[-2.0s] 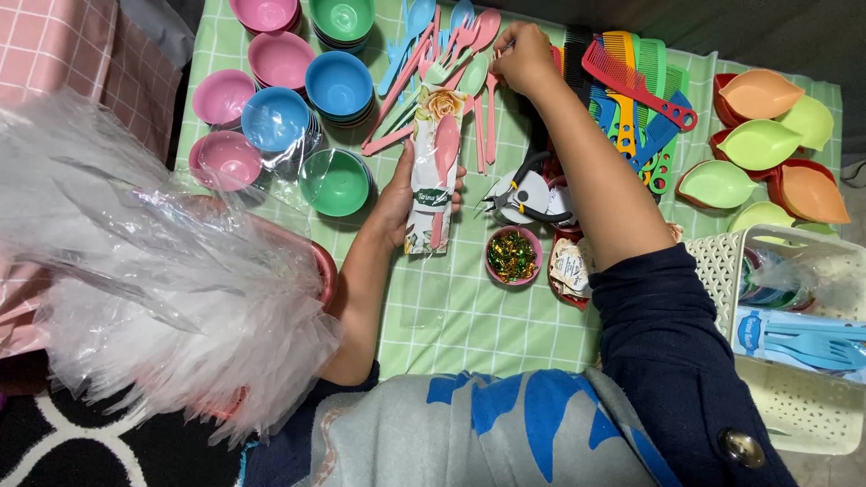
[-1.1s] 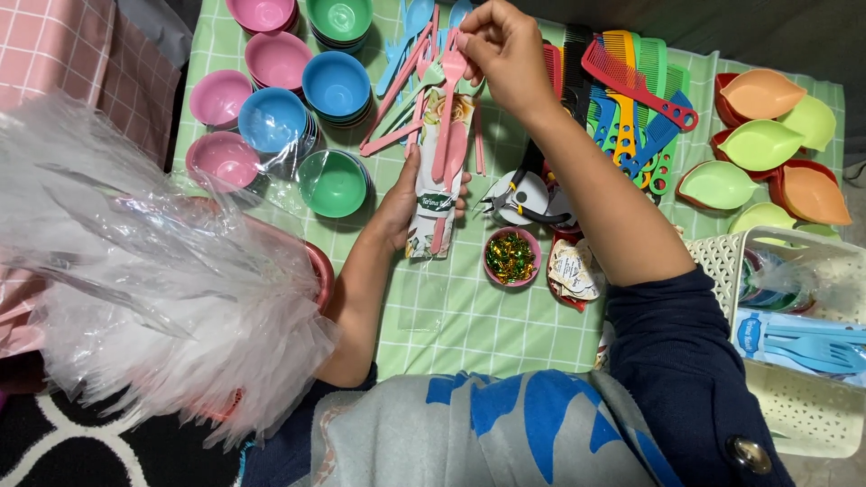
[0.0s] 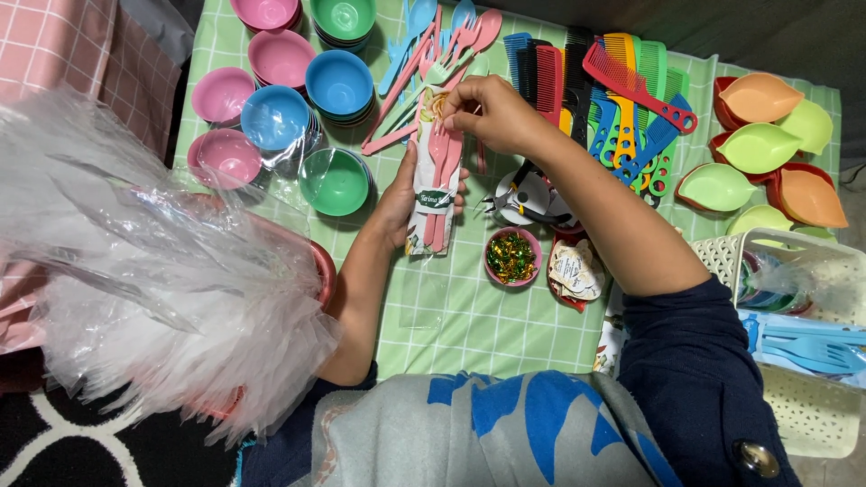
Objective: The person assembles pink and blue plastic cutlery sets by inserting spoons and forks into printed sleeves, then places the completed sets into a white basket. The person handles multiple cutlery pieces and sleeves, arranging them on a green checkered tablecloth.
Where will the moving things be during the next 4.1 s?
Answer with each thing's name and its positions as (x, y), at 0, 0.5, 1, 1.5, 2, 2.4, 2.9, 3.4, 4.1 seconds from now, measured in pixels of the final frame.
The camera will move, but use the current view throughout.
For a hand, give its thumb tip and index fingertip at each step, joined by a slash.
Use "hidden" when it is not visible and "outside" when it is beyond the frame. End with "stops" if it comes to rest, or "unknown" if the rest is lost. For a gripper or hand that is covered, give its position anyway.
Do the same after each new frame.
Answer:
floral cutlery packet with pink spoon: (436, 173) (437, 174) (437, 173) (437, 173) (425, 161) (421, 159) (401, 160) stops
pink plastic fork: (437, 169) (440, 177) (440, 176) (439, 176) (427, 168) (424, 165) (411, 161) stops
pair of pink chopsticks: (482, 152) (482, 152) (492, 127) (512, 85) (487, 80) (474, 117) (441, 105) (446, 120) (429, 103)
left hand: (413, 139)/(467, 170) (412, 141)/(466, 174) (411, 142)/(467, 174) (413, 141)/(466, 174) (395, 133)/(457, 158) (387, 134)/(446, 140) (371, 139)/(429, 144) (367, 144)/(425, 142) (365, 145)/(421, 143)
right hand: (444, 122)/(445, 126) (485, 65)/(485, 70) (483, 105)/(498, 112) (513, 85)/(513, 76) (480, 85)/(485, 82) (469, 84)/(469, 95) (469, 135)/(442, 118) (429, 86)/(439, 72) (404, 96)/(411, 99)

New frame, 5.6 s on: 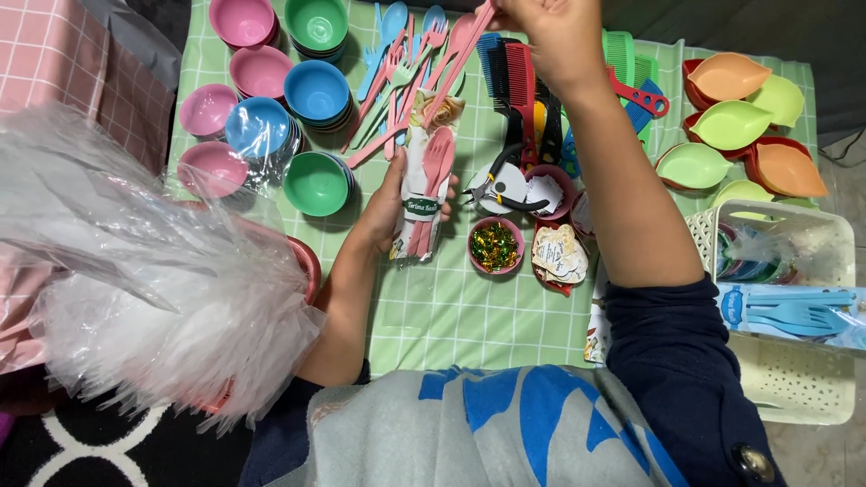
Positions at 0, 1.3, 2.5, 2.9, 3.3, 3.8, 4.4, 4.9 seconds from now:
floral cutlery packet with pink spoon: (426, 180) (424, 183) (428, 218) (449, 183) (442, 165) (438, 175) (441, 178) (466, 182)
pink plastic fork: (430, 183) (428, 186) (433, 220) hidden hidden hidden hidden (468, 196)
pair of pink chopsticks: (457, 61) (417, 170) (420, 213) hidden hidden hidden hidden (454, 178)
left hand: (401, 148)/(456, 179) (395, 147)/(458, 177) (451, 200)/(457, 180) (407, 192)/(422, 123) (448, 179)/(436, 134) (411, 149)/(409, 140) (426, 163)/(427, 148) (455, 219)/(432, 156)
right hand: outside (411, 114)/(405, 105) (436, 160)/(428, 145) (467, 139)/(476, 138) (466, 136)/(472, 136) (459, 126)/(453, 124) (461, 159)/(462, 145) (516, 119)/(505, 129)

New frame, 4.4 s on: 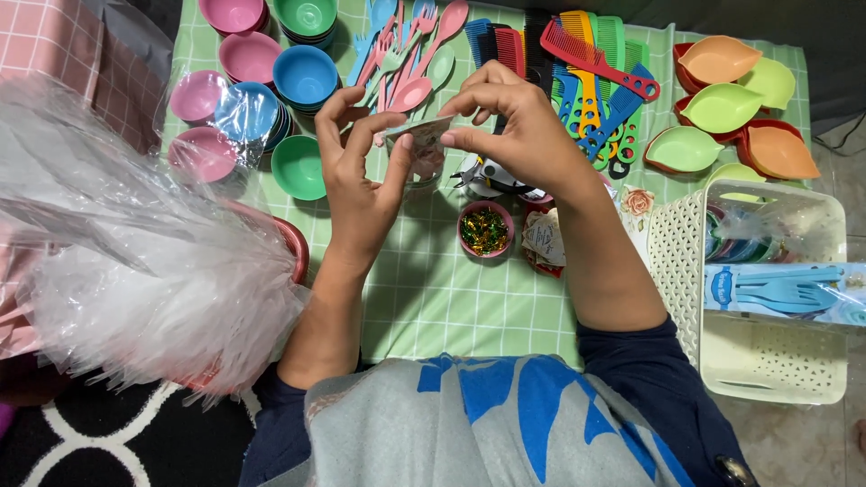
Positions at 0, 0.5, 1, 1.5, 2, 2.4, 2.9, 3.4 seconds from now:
floral cutlery packet with pink spoon: (419, 152) (443, 154) (484, 130) (479, 130) (472, 137) (483, 151) (476, 141) (478, 146)
pink plastic fork: hidden (446, 167) (484, 149) (479, 148) (477, 153) (487, 165) (481, 153) (486, 157)
pair of pink chopsticks: hidden (431, 150) (476, 126) (473, 127) (472, 132) (483, 146) (476, 134) (479, 138)
left hand: (403, 135)/(404, 120) (432, 190)/(410, 129) (394, 208)/(406, 193) (375, 197)/(381, 178) (368, 195)/(372, 202) (383, 209)/(389, 190) (386, 214)/(385, 184) (386, 208)/(393, 187)
right hand: (440, 132)/(440, 118) (491, 89)/(481, 100) (580, 52)/(563, 48) (588, 62)/(559, 52) (574, 63)/(563, 72) (580, 52)/(575, 78) (576, 51)/(560, 82) (577, 58)/(564, 92)

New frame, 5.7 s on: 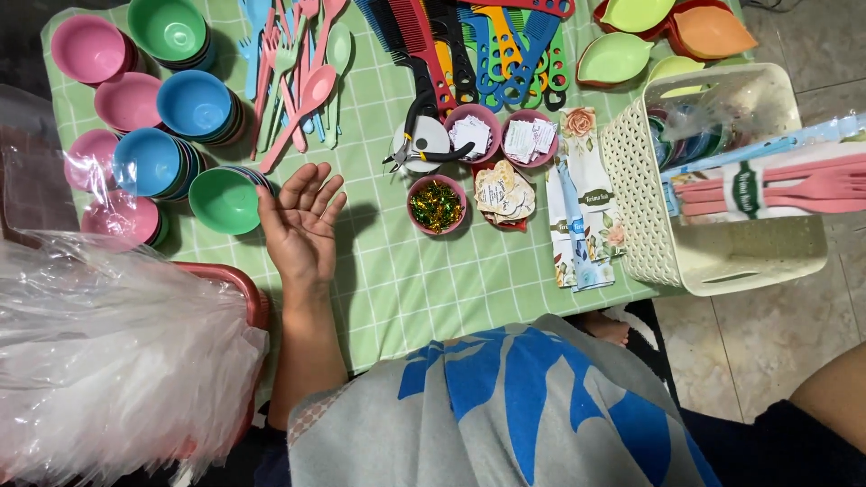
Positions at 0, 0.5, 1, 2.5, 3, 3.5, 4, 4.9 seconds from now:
blue cutlery packet: hidden (831, 133) (813, 157) (813, 157) (813, 157) (813, 157) hidden hidden
white sleeve card with peach rose: (591, 183) (591, 183) (591, 183) (590, 153) (583, 80) (323, 90) (345, 116) (361, 162)
left hand: (257, 190)/(312, 169) (256, 191)/(307, 169) (257, 190)/(309, 171) (248, 191)/(288, 212) (322, 189)/(350, 200) (333, 159)/(333, 121) (321, 141)/(336, 130) (334, 160)/(343, 173)

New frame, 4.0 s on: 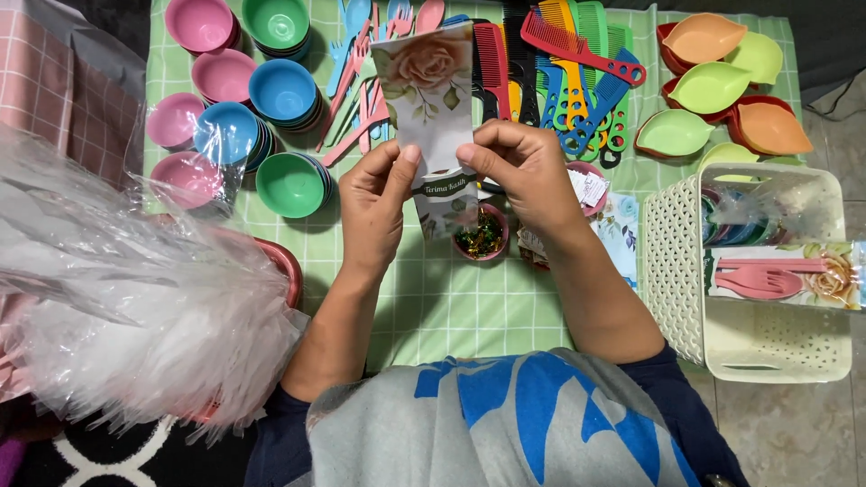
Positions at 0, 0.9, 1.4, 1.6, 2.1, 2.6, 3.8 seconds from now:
white sleeve card with peach rose: (436, 133) (442, 178) (446, 195) (464, 154) (446, 160) (428, 172) (420, 109)
left hand: (407, 150)/(422, 143) (418, 170)/(423, 184) (423, 185)/(425, 200) (440, 211)/(441, 194) (432, 212)/(435, 210) (422, 201)/(425, 192) (358, 186)/(368, 198)
right hand: (460, 150)/(466, 158) (461, 169)/(464, 178) (469, 172)/(468, 184) (490, 143)/(490, 158) (461, 214)/(468, 227) (460, 223)/(473, 235) (416, 92)/(384, 101)

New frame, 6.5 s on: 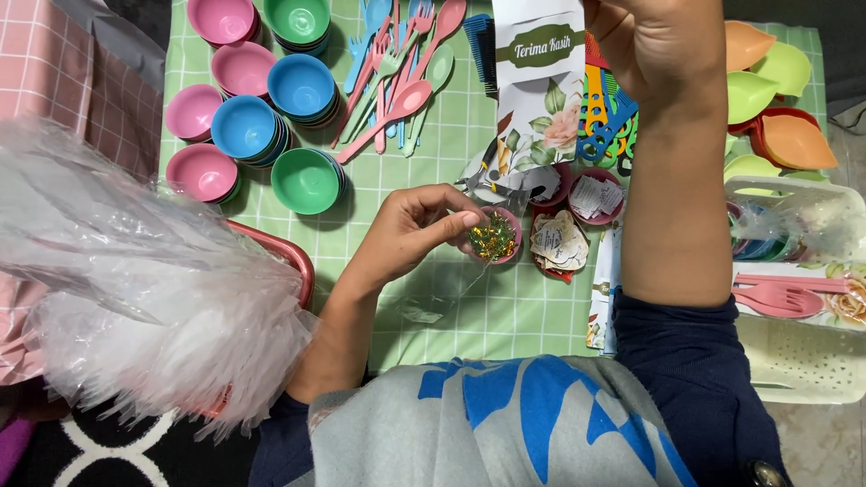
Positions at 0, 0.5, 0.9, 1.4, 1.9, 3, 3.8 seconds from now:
white sleeve card with peach rose: hidden hidden hidden (497, 73) (482, 72) (458, 106) (446, 130)
clear plastic bag: (453, 264) (457, 264) (460, 264) (466, 265) (453, 268) (425, 279) (426, 285)
left hand: (476, 218)/(483, 221) (474, 218)/(482, 221) (476, 219)/(484, 221) (474, 207)/(475, 205) (472, 204)/(479, 202) (399, 156)/(468, 153) (408, 161)/(468, 163)

